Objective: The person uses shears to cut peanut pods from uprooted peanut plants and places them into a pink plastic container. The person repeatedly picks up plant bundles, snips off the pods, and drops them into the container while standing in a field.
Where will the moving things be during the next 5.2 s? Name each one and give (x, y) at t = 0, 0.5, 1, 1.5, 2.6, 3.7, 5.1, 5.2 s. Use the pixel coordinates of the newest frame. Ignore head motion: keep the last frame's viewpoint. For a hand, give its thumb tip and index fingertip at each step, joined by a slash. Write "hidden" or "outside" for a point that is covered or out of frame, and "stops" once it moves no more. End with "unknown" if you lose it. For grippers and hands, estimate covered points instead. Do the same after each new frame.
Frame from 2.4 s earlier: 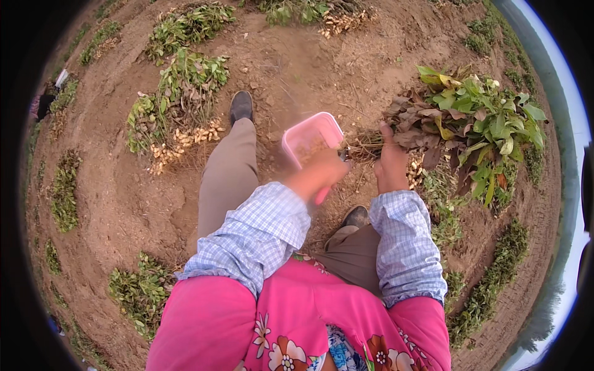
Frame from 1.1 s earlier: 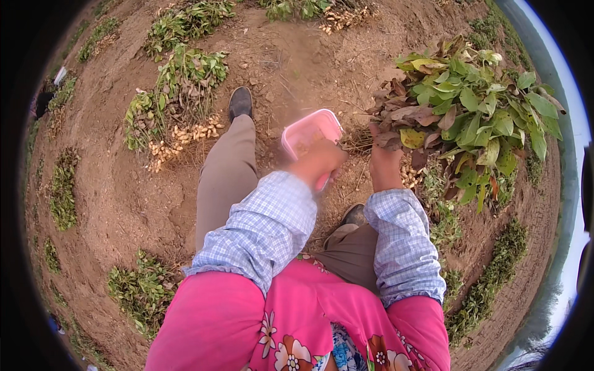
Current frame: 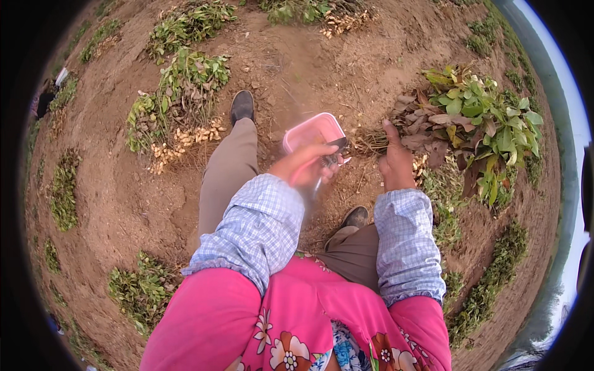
pink-handled shears: (325, 158) (319, 165) (306, 161) (333, 178) (339, 173) (338, 166) (314, 153) (314, 154)
leafy peanut plant bundle: (457, 127) (452, 108) (469, 133) (474, 135) (474, 121) (467, 116) (433, 85) (440, 91)
left hand: (336, 147)/(340, 157) (330, 158)/(325, 166) (325, 158)/(322, 155) (357, 182)/(347, 178) (359, 171)/(341, 171) (357, 160)/(349, 167) (330, 147)/(316, 147) (330, 148)/(316, 150)
right hand: (386, 122)/(395, 119) (377, 131)/(392, 116) (411, 122)/(409, 117) (422, 123)/(419, 117) (412, 126)/(412, 119) (394, 125)/(398, 116) (377, 121)/(383, 112) (373, 121)/(388, 108)

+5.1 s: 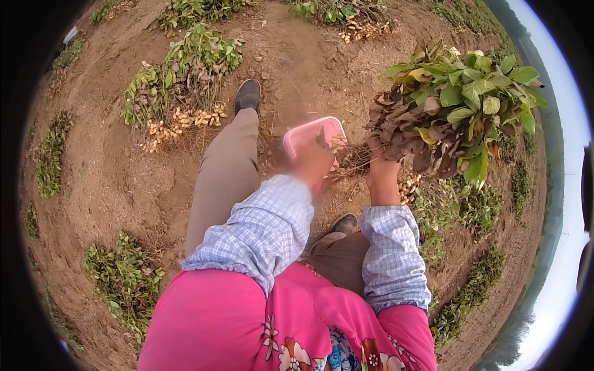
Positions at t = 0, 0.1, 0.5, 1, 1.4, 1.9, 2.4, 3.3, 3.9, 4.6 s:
pink-handled shears: (320, 156) (319, 157) (315, 159) (314, 160) (313, 141) (332, 178) (333, 182) (341, 183) (347, 187) (346, 171)
leafy peanut plant bundle: (448, 111) (455, 119) (462, 136) (471, 146) (476, 149) (483, 154) (481, 151) (483, 146) (485, 146) (477, 134)
left hand: (338, 153)/(322, 150) (337, 154)/(322, 153) (331, 158)/(320, 143) (329, 148)/(330, 148) (335, 134)/(335, 127) (357, 188)/(351, 180) (362, 193)/(352, 193) (370, 190)/(357, 184) (372, 184)/(359, 181) (364, 167)/(357, 167)
right hand: (389, 136)/(394, 127) (385, 135)/(401, 125) (395, 133)/(405, 127) (415, 140)/(416, 133) (424, 143)/(425, 137) (433, 148)/(432, 140) (437, 152)/(436, 142) (425, 150)/(427, 136) (417, 151)/(420, 138) (395, 143)/(409, 129)

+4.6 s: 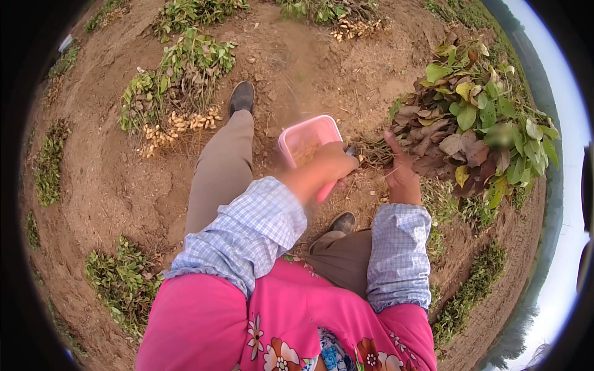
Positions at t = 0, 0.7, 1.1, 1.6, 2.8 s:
pink-handled shears: (338, 169) (332, 168) (335, 165) (331, 165) (303, 161)
leafy peanut plant bundle: (469, 125) (452, 113) (463, 126) (460, 129) (468, 143)
left hand: (355, 163)/(348, 164) (346, 156)/(343, 164) (348, 155)/(350, 161) (343, 159)/(342, 160) (322, 153)/(320, 151)
right hand: (386, 139)/(399, 124) (371, 140)/(372, 130) (402, 142)/(400, 131) (399, 137)/(405, 126) (409, 135)/(409, 128)

